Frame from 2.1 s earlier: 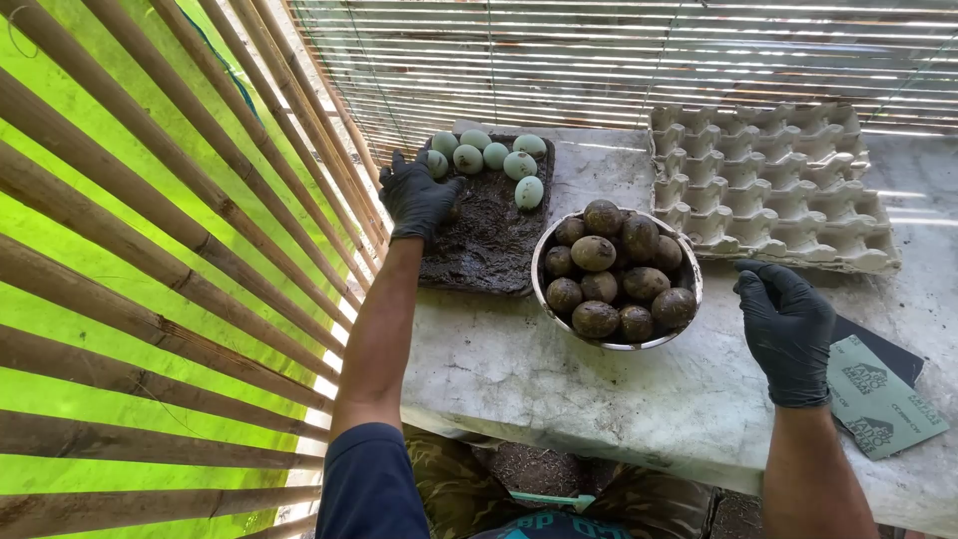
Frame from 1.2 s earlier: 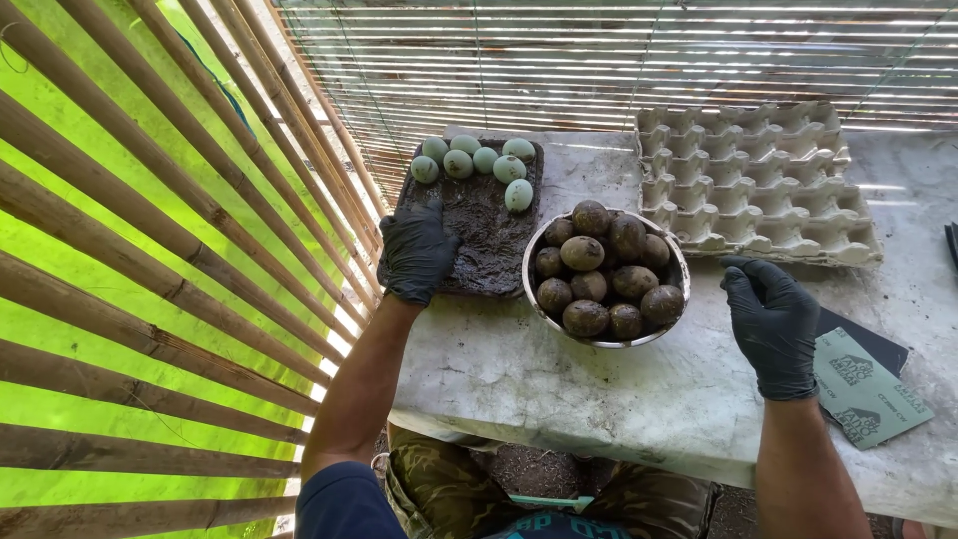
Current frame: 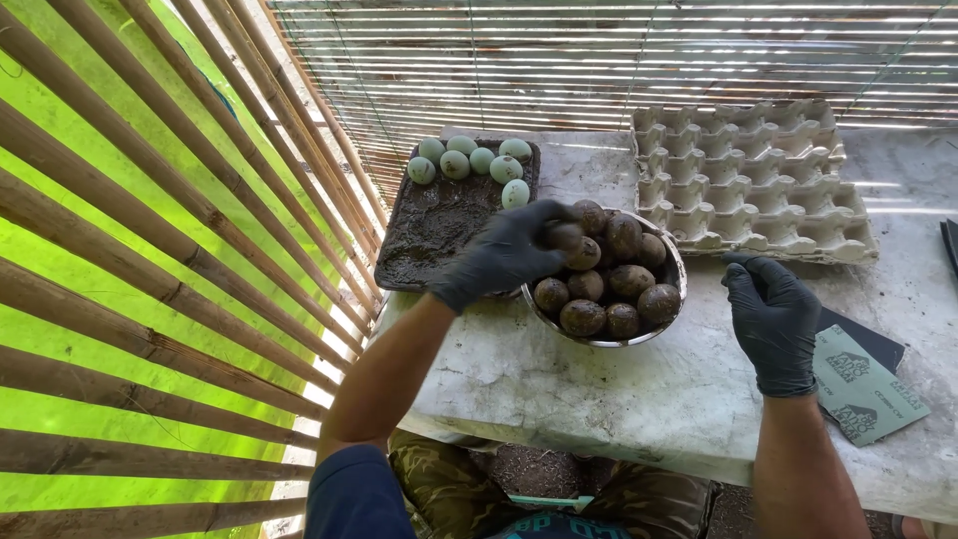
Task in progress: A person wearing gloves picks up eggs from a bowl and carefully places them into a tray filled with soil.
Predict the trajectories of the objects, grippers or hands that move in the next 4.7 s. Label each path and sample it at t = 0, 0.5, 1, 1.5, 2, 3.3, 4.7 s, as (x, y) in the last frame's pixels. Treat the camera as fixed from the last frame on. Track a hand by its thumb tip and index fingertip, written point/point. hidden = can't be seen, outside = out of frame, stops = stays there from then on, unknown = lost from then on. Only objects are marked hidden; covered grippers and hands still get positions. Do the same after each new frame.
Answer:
mud-coated egg: (563, 237) (603, 247) (640, 257) (673, 266) stops
duck egg: (515, 195) (515, 195) (515, 195) (515, 195) (518, 201) (484, 241) (452, 253)
left hand: (573, 256)/(580, 228) (672, 249)/(691, 256) (677, 271)/(721, 262) (648, 201)/(688, 179) (502, 203)/(549, 184) (490, 246)/(478, 244) (458, 248)/(453, 242)
right hand: (732, 265)/(729, 253) (750, 262)/(743, 251) (752, 260)/(745, 251) (755, 261)/(749, 248) (749, 263)/(744, 249) (741, 265)/(738, 250) (737, 263)/(733, 253)

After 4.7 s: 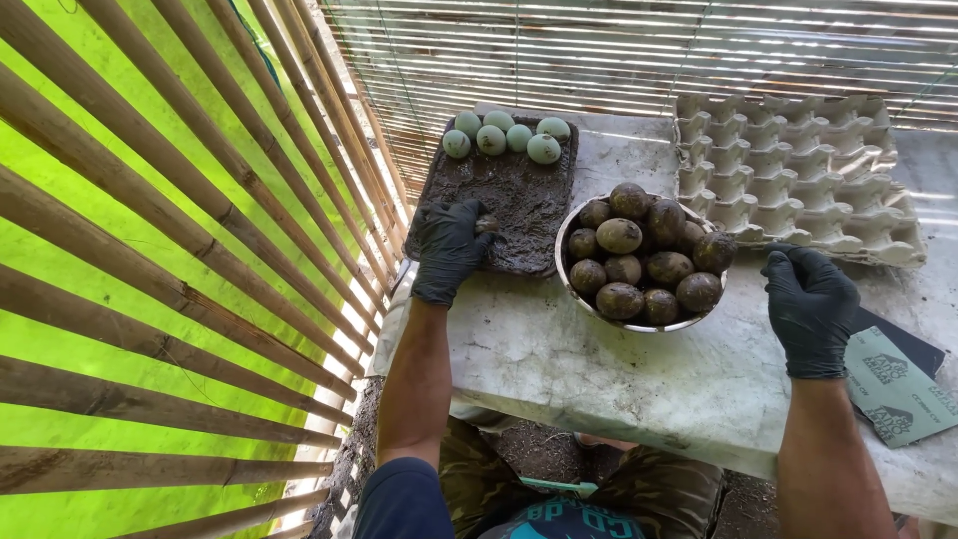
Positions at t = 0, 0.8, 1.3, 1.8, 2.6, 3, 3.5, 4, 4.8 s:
duck egg: (485, 226) (523, 253) (524, 234) (526, 234) (524, 223) (522, 216) (524, 196) (510, 201) (484, 209)
left hand: (491, 222)/(486, 216) (530, 258)/(537, 245) (525, 217)/(527, 200) (534, 256)/(536, 233) (533, 212)/(531, 189) (523, 232)/(522, 181) (536, 191)/(519, 170) (503, 160)/(500, 153) (472, 187)/(475, 183)
right hand: (777, 253)/(773, 243) (785, 254)/(779, 244) (796, 248)/(792, 232) (808, 258)/(805, 240) (812, 259)/(813, 243) (815, 259)/(814, 242) (810, 257)/(809, 242) stops

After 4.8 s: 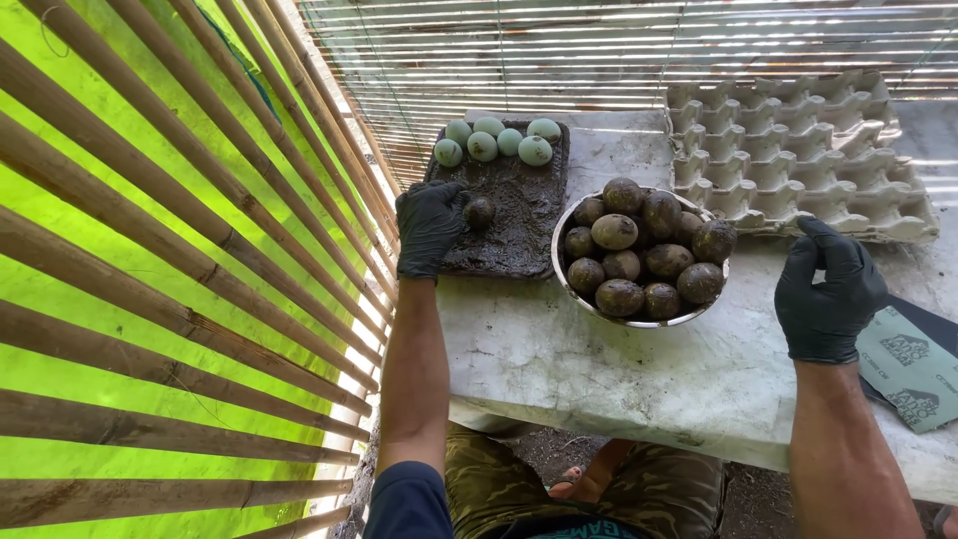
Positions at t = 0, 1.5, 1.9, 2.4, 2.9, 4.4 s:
duck egg: (479, 213) hidden (500, 235) (522, 236) (528, 228) hidden
left hand: (466, 192)/(469, 188) (516, 224)/(505, 232) (485, 227)/(480, 231) (527, 225)/(523, 210) (529, 244)/(533, 202) (493, 184)/(446, 152)

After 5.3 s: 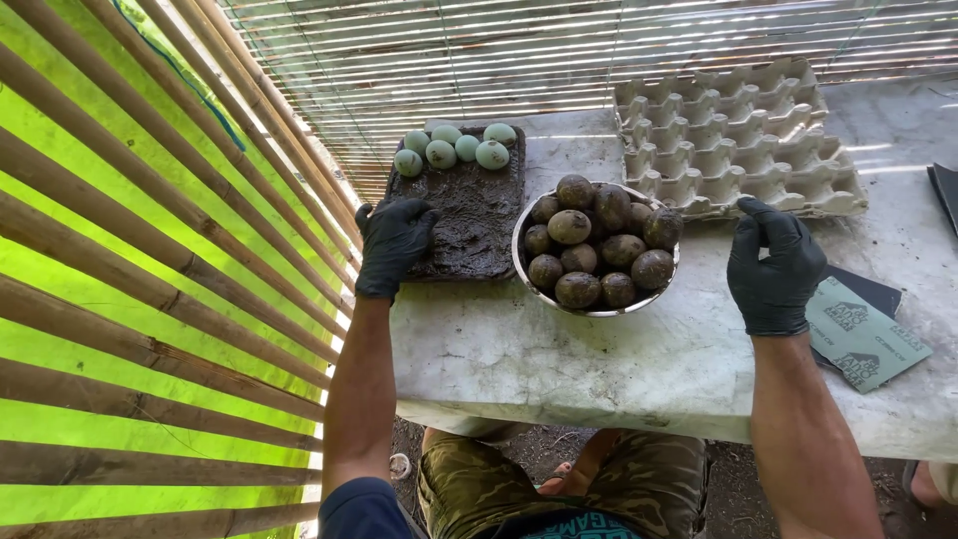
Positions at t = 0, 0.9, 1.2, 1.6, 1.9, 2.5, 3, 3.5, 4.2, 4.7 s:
duck egg: hidden (432, 241) (434, 237) (424, 233) (425, 235) (419, 230) (513, 242) (529, 239) stops
left hand: (436, 213)/(435, 216) (455, 250)/(437, 246) (439, 233)/(427, 245) (436, 240)/(422, 228) (435, 242)/(419, 242) (435, 233)/(416, 236) (518, 258)/(510, 227) (527, 250)/(523, 223) (509, 254)/(510, 223) (396, 160)/(394, 139)

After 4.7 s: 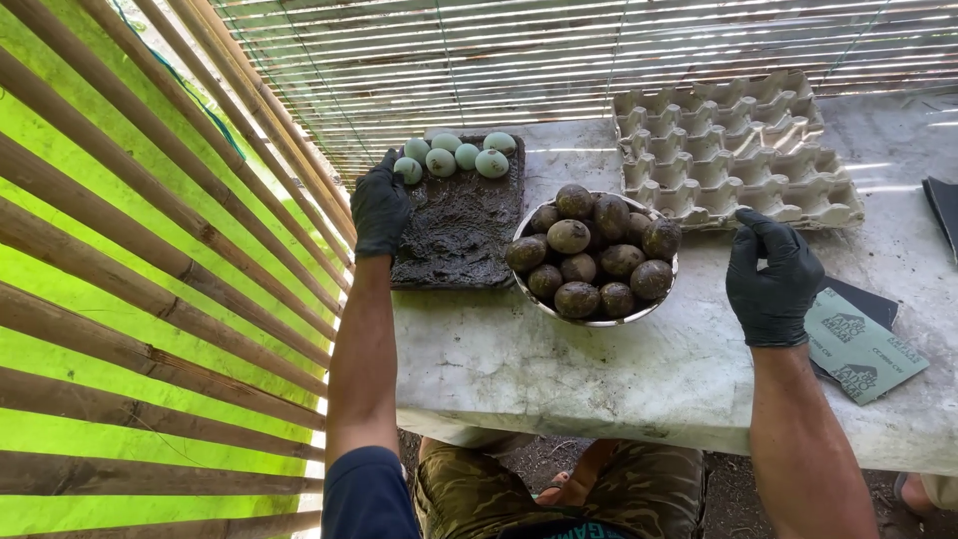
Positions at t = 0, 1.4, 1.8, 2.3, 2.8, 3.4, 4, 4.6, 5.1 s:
duck egg: (407, 171) (442, 191) (448, 210) (457, 235) (469, 246) (473, 249) (470, 235) (467, 221) (471, 222)
left hand: (397, 168)/(395, 147) (451, 188)/(456, 185) (461, 206)/(464, 173) (458, 218)/(451, 241) (474, 247)/(474, 243) (473, 249)/(476, 250) (464, 182)/(459, 194) (458, 212)/(457, 222) (463, 221)/(485, 197)

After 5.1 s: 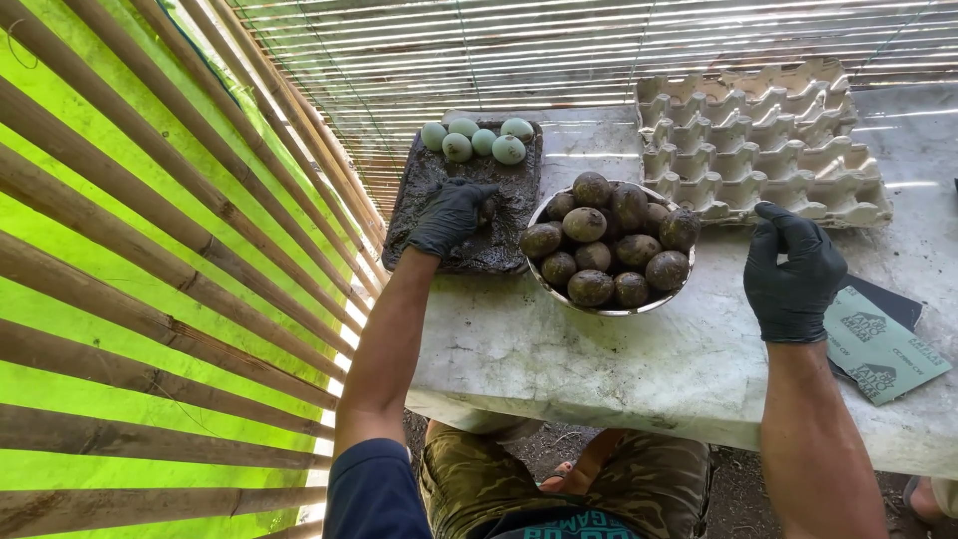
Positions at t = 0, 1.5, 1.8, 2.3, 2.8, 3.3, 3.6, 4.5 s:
duck egg: (485, 208) hidden hidden (434, 211) (437, 210) (429, 209) (435, 212) (439, 221)
left hand: (477, 207)/(500, 183) (486, 237)/(469, 218) (439, 184)/(450, 168) (413, 183)/(404, 174) (432, 196)/(429, 173) (439, 202)/(438, 178) (451, 208)/(447, 195) (445, 217)/(431, 237)
right hand: (770, 220)/(765, 208) (776, 221)/(769, 208) (779, 220)/(771, 208) (770, 220)/(765, 208) (761, 216)/(755, 202) (773, 160)/(770, 141) (772, 174)/(770, 159) (746, 189)/(709, 221)

